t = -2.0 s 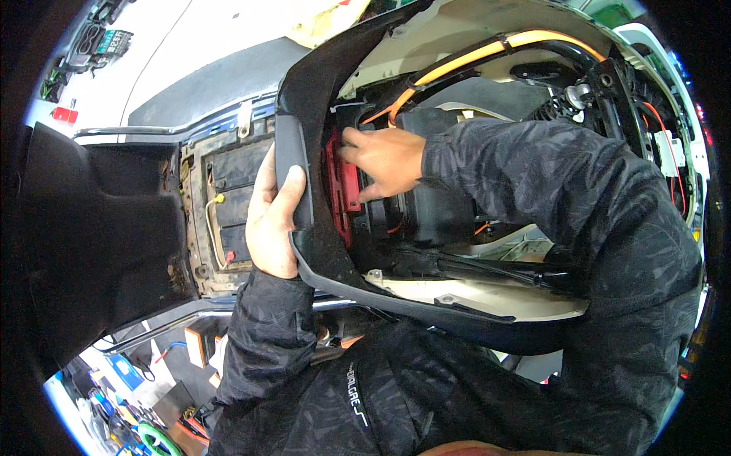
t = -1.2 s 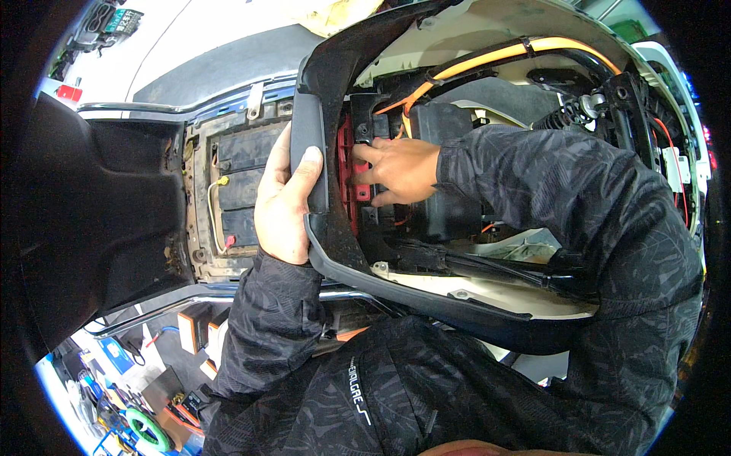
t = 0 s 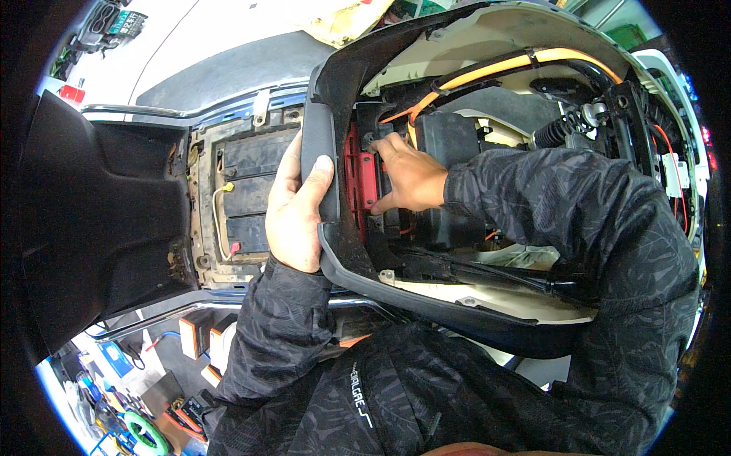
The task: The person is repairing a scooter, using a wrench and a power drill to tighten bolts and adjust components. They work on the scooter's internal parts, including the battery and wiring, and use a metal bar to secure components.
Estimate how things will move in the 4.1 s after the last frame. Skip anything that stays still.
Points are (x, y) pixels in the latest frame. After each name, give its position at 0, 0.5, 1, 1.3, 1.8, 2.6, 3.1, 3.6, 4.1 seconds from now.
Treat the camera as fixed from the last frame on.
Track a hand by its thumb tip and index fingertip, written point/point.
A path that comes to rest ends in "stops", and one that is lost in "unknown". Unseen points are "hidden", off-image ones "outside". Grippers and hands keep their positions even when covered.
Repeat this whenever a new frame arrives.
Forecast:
red metal bracket: (364, 180) (363, 181) (361, 179) (363, 181) (364, 188) (369, 187) (378, 192) (375, 187) hidden
left hand: (325, 160)/(315, 132) (325, 156)/(314, 131) (324, 158)/(315, 131) (326, 159)/(316, 131) (327, 158)/(318, 134) (332, 156)/(318, 131) (340, 158)/(325, 126) (323, 184)/(322, 157) (154, 330)/(158, 272)
right hand: (377, 212)/(376, 147) (373, 213)/(376, 148) (376, 208)/(375, 153) (381, 204)/(371, 152) (362, 161)/(355, 140) (360, 177)/(348, 138) (376, 176)/(370, 146) (415, 157)/(429, 126) (477, 269)/(525, 245)

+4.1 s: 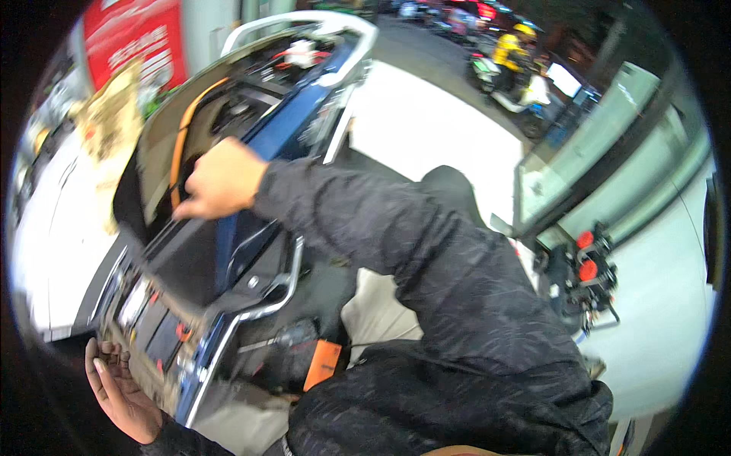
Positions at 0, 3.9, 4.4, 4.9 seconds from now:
left hand: (95, 359)/(93, 338) (220, 435)/(217, 439) outside (286, 441)/(281, 444)

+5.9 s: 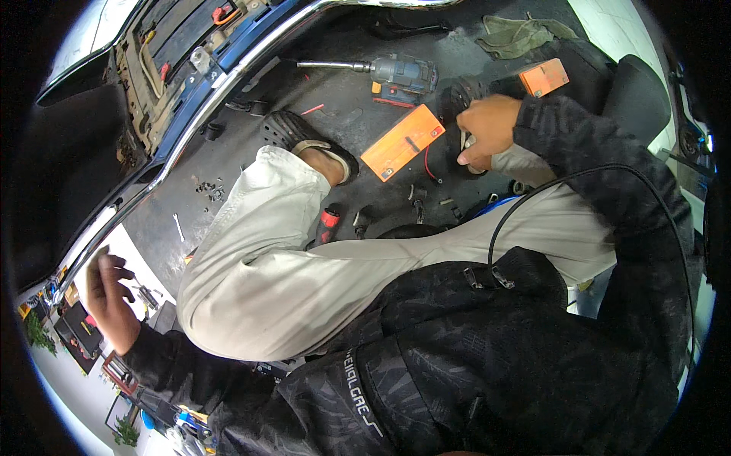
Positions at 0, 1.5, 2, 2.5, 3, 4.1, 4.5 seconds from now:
gray impact wrench: (400, 75) (377, 103) (376, 106) (391, 95) (411, 86) (402, 72) (402, 72)
left hand: (109, 257)/(112, 245) (232, 197)/(223, 171) (239, 193)/(229, 167) (240, 198)/(231, 169) (240, 196)/(228, 159) (259, 238)/(257, 234) (276, 182)/(273, 179)
right hand: (459, 161)/(467, 135) (420, 102)/(424, 92) (425, 84)/(427, 85) (419, 115)/(425, 107) (431, 120)/(433, 111) (467, 139)/(467, 128) (480, 139)/(481, 130)

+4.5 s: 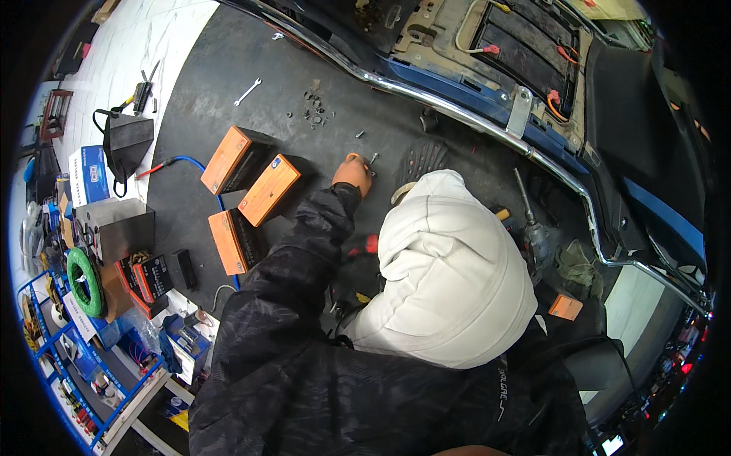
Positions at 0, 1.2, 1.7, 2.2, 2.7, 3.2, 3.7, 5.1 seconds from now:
silver flange bolt: (373, 158) hidden (686, 257) (691, 240) (671, 256) (686, 260) hidden hidden
silver flange bolt: hidden hidden (649, 260) (652, 236) (646, 243) (671, 264) hidden (601, 93)
left hand: (365, 172)/(363, 166) (367, 143)/(369, 142) (675, 203)/(655, 199) (676, 192)/(663, 186) (657, 230)/(644, 228) (671, 254)/(661, 245) (659, 216)/(654, 219) (641, 201)/(641, 209)
right hand: (493, 296)/(497, 291) (535, 330)/(535, 320) (641, 274)/(655, 253) (644, 253)/(655, 236) (637, 258)/(652, 247) (659, 270)/(679, 258) unknown

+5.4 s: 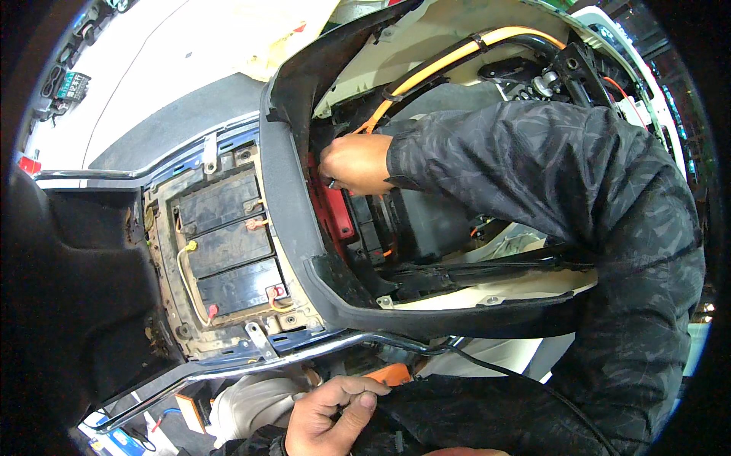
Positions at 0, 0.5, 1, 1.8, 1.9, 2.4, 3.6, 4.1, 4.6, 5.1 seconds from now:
left hand: (370, 397)/(383, 391) (367, 396)/(379, 390) (352, 392)/(362, 388) (340, 386)/(347, 376) (341, 387)/(348, 377) (349, 387)/(355, 380) (369, 405)/(376, 400) (372, 401)/(380, 392) (377, 401)/(386, 390) (378, 406)/(387, 394)
right hand: (347, 184)/(342, 180) (334, 193)/(336, 185) (328, 186)/(332, 172) (322, 187)/(319, 173) (323, 187)/(319, 175) (322, 187)/(317, 177) (335, 187)/(336, 178) (332, 188)/(337, 182) (340, 186)/(333, 180) (338, 183)/(336, 177)

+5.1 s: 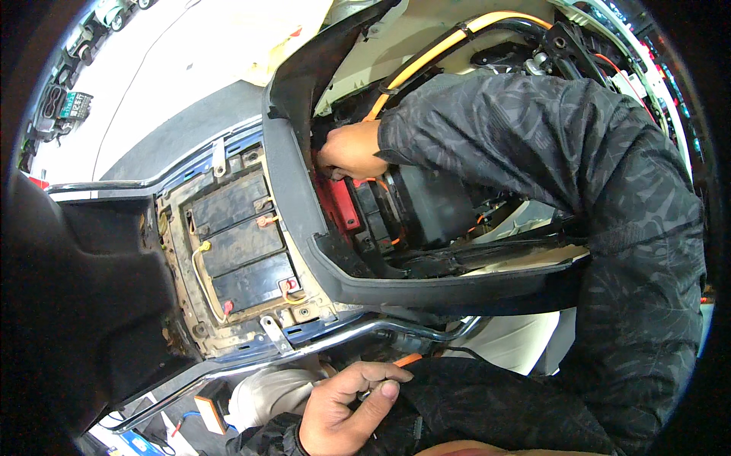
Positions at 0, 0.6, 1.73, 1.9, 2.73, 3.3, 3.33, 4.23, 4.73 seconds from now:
left hand: (389, 390)/(398, 378) (393, 382)/(401, 373) (368, 365)/(376, 361) (372, 364)/(380, 357) (380, 379)/(390, 368) (379, 378)/(389, 372) (379, 378)/(390, 372) (383, 378)/(393, 369) (388, 377)/(397, 371)
right hand: (343, 177)/(341, 172) (333, 178)/(336, 168) (325, 188)/(328, 176) (332, 191)/(336, 180) (347, 175)/(341, 171) (357, 179)/(353, 170) (357, 178)/(353, 169) (349, 184)/(343, 175) (350, 181)/(354, 173)

